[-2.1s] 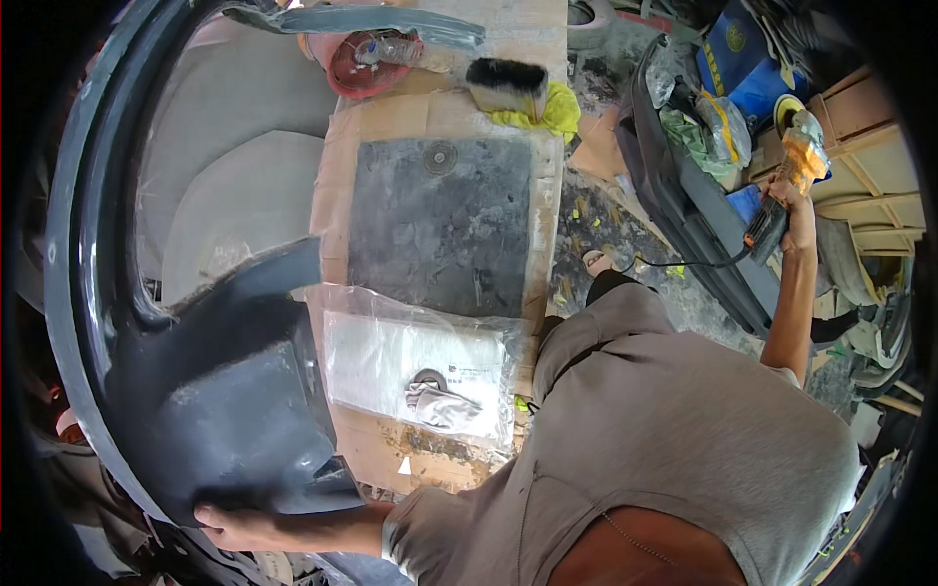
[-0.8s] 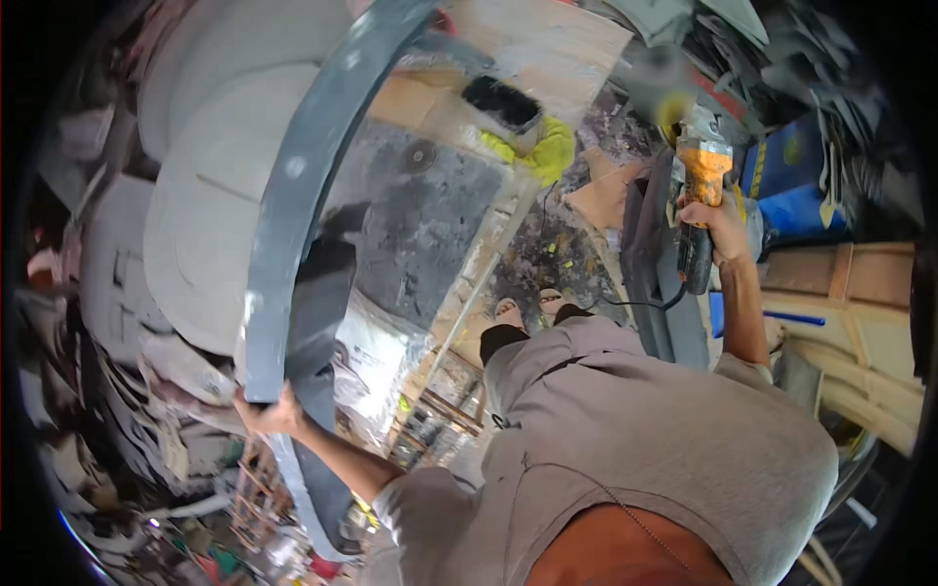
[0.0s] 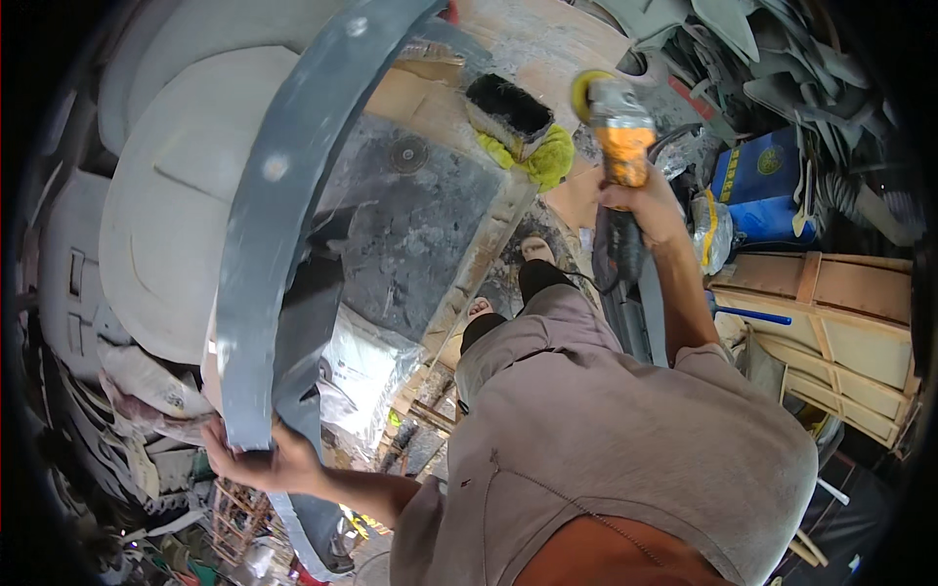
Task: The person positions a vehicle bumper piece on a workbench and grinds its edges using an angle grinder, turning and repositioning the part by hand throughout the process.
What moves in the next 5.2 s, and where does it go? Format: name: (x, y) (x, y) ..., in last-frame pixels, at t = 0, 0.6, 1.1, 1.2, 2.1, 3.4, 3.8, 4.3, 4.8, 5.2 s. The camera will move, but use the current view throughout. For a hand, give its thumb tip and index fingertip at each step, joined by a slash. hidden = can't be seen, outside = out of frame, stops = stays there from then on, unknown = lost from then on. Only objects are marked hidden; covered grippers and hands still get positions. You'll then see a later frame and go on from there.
gray vehicle bumper piece: (268, 264) (280, 186) (313, 228) (313, 237) (260, 248) (332, 230) (371, 227) (353, 229) (354, 235) (339, 229)
orange angle grinder: (623, 161) (501, 120) (522, 111) (533, 105) (505, 136) (513, 123) (514, 117) (506, 115) (505, 111) (498, 116)
left hand: (259, 403)/(200, 427) (266, 429)/(224, 465) (301, 477)/(269, 513) (301, 484)/(269, 522) (289, 480)/(249, 532) (306, 476)/(282, 523) (318, 470)/(294, 516) stops
right hand: (604, 196)/(604, 171) (513, 145)/(513, 121) (532, 133)/(524, 115) (543, 131)/(527, 113) (525, 156)/(513, 137) (531, 140)/(518, 120) (529, 136)/(516, 115) (523, 133)/(511, 113) (518, 135)/(506, 111) (511, 136)/(504, 117)

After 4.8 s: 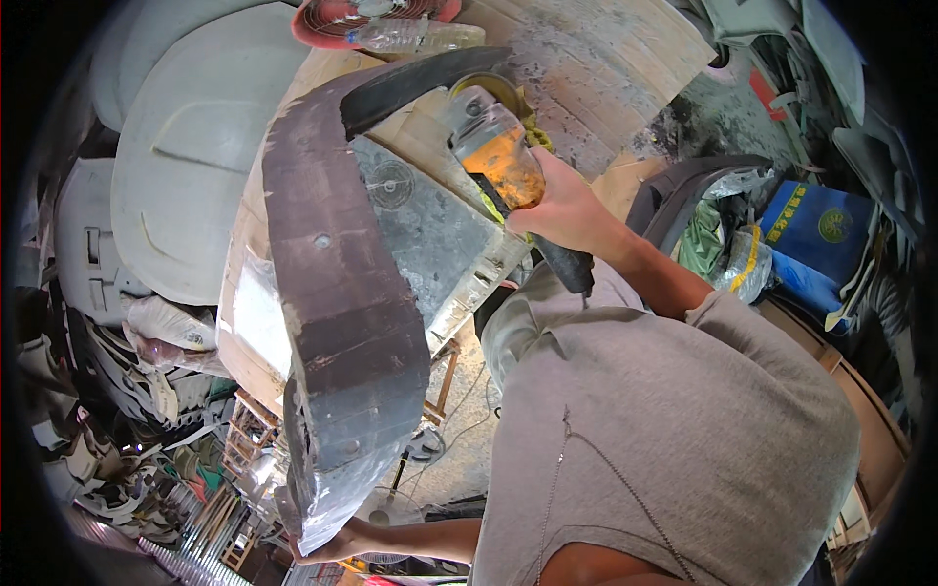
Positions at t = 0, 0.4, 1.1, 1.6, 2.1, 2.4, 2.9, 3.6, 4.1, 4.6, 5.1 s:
gray vehicle bumper piece: (337, 278) (321, 273) (331, 278) (285, 279) (297, 269) (297, 269) (327, 263) (338, 251) (280, 240) (261, 240) (255, 250)
orange angle grinder: (510, 173) (496, 185) (517, 186) (498, 203) (505, 189) (506, 184) (489, 178) (494, 172) (516, 163) (504, 161) (511, 172)
left hand: (300, 506)/(287, 534) (298, 504)/(286, 532) (298, 504)/(281, 532) (294, 502)/(276, 529) (295, 502)/(279, 531) (295, 502)/(280, 531) (298, 498)/(284, 529) (296, 498)/(285, 527) (285, 493)/(277, 521) stops
right hand: (516, 220)/(514, 167) (502, 228)/(507, 181) (521, 234)/(522, 188) (518, 247)/(510, 201) (519, 235)/(512, 189) (521, 232)/(508, 183) (500, 229)/(496, 178) (501, 220)/(502, 165) (525, 210)/(522, 147) (517, 213)/(507, 146) (522, 220)/(513, 160)

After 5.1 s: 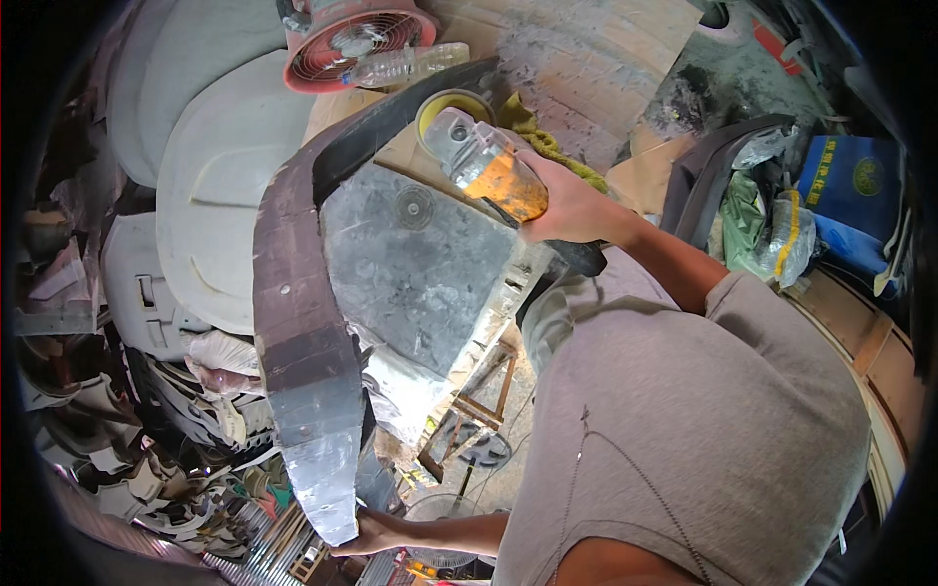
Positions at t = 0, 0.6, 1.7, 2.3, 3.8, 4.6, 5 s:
gray vehicle bumper piece: (296, 286) (231, 299) (226, 307) (232, 313) (320, 352) (245, 319) (299, 362)
orange angle grinder: (506, 183) (425, 226) (419, 221) (422, 224) (524, 139) (669, 146) (668, 178)
left hand: (338, 499)/(326, 527) (302, 482)/(284, 506) (303, 475)/(280, 503) (305, 475)/(289, 503) (319, 478)/(298, 506) (293, 462)/(257, 497) (324, 483)/(298, 525)
right hand: (524, 227)/(507, 170) (440, 273)/(418, 210) (423, 264)/(408, 202) (431, 266)/(416, 211) (513, 162)/(514, 144) (658, 170)/(659, 156) (657, 208)/(653, 193)

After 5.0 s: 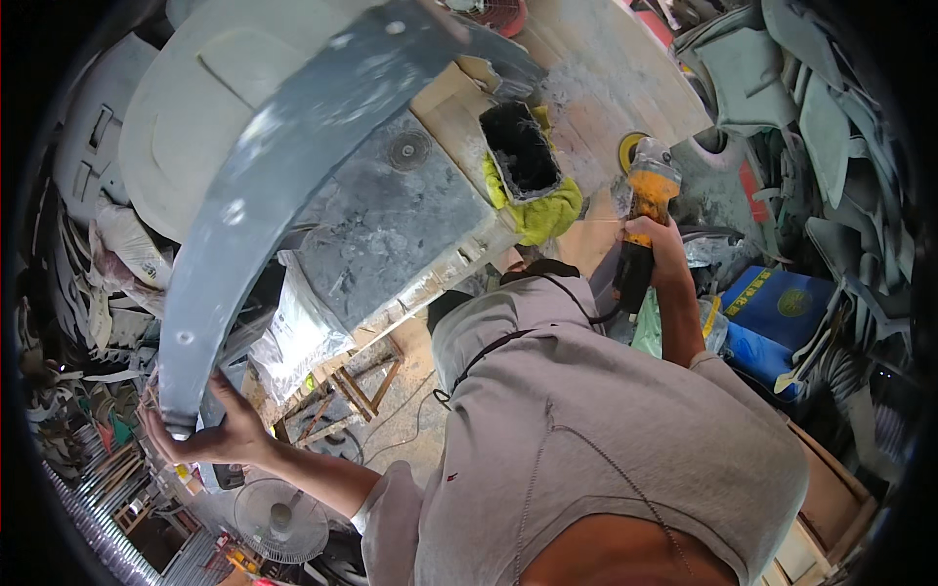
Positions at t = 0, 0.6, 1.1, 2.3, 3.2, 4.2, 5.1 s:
gray vehicle bumper piece: (256, 198) (201, 433) (197, 451) (176, 272) (188, 287) (235, 293) (204, 228)
orange angle grinder: (648, 205) (317, 578) (269, 565) (418, 203) (378, 254) stops
left hand: (202, 364)/(147, 408) (331, 442)/(254, 412) (314, 423)/(268, 405) (209, 359)/(129, 349) (211, 373)/(137, 357) (199, 425)/(189, 405) (205, 353)/(201, 319)
right hand: (632, 223)/(630, 214) (338, 431)/(328, 352) (248, 445)/(241, 433) (434, 234)/(444, 189) (411, 259)/(386, 240) (368, 26)/outside (256, 71)/(210, 4)

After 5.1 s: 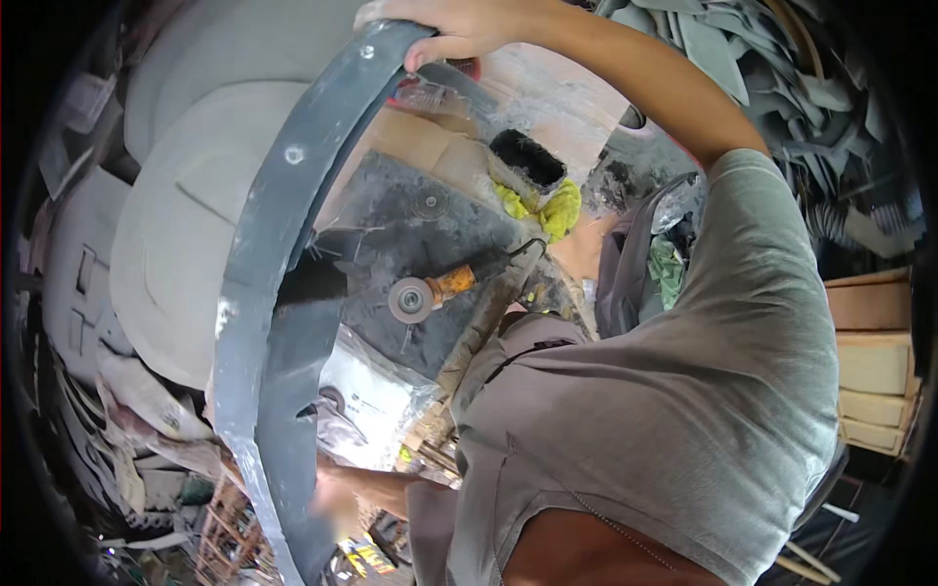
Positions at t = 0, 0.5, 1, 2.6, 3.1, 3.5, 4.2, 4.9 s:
gray vehicle bumper piece: (271, 286) (200, 358) (272, 421) (223, 261) (281, 303) (303, 293) stops
left hand: (269, 463)/(254, 430) (281, 516)/(258, 490) (312, 514)/(278, 491) (167, 486)/(165, 460) (230, 463)/(234, 456) (255, 432)/(266, 424) (303, 406)/(308, 403) (460, 345)/(461, 344)
right hand: (409, 69)/(363, 16) (350, 42)/outside (497, 1)/outside outside (340, 155)/(338, 137) (348, 161)/(364, 146) (552, 184)/(561, 161) (532, 169)/(538, 157)

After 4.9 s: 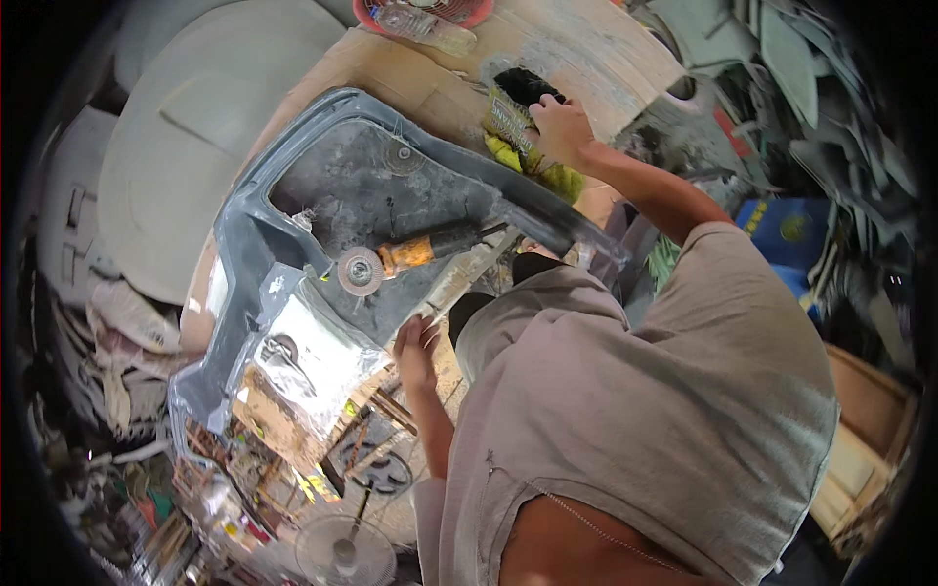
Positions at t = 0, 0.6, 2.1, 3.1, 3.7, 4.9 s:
gray vehicle bumper piece: (256, 234) (256, 234) (256, 234) (301, 272) (446, 212) (403, 174)
orange angle grinder: (407, 255) (391, 274) (621, 173) (558, 144) (544, 129) (521, 111)
rectangular tin with black opening: (522, 103) (579, 77) (579, 94) stops
left hand: (412, 319)/(417, 314) (425, 253)/(423, 258) (633, 294)/(633, 263) (335, 253)/(340, 258) (329, 256)/(333, 262) (326, 241)/(325, 249)
right hand: (531, 129)/(541, 115) (610, 91)/(605, 85) (608, 228)/(592, 161) (594, 146)/(572, 125) (572, 139)/(537, 115) (545, 122)/(525, 103)

